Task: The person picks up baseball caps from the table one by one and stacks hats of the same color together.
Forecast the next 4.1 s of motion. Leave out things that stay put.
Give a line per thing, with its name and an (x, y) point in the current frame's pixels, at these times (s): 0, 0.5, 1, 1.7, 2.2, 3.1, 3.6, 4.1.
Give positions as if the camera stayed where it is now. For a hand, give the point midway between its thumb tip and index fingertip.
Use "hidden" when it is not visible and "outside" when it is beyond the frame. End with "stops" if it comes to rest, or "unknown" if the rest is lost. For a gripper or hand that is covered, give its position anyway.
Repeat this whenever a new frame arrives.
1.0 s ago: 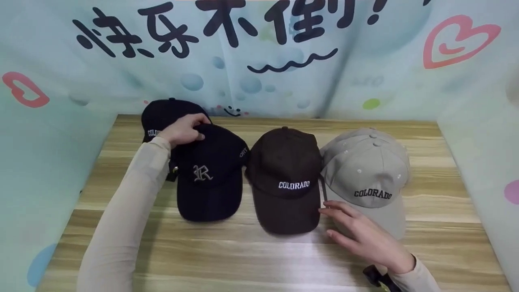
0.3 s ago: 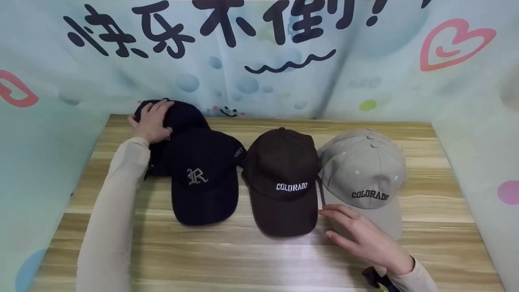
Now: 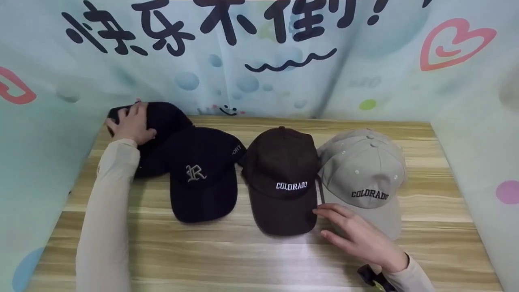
black COLORADO baseball cap: (150, 134) (128, 154) (118, 155) (99, 147) (107, 157) (198, 184) stops
left hand: (151, 110) (122, 125) (98, 125) (88, 108) (92, 110) (210, 146) (212, 134) (213, 151)

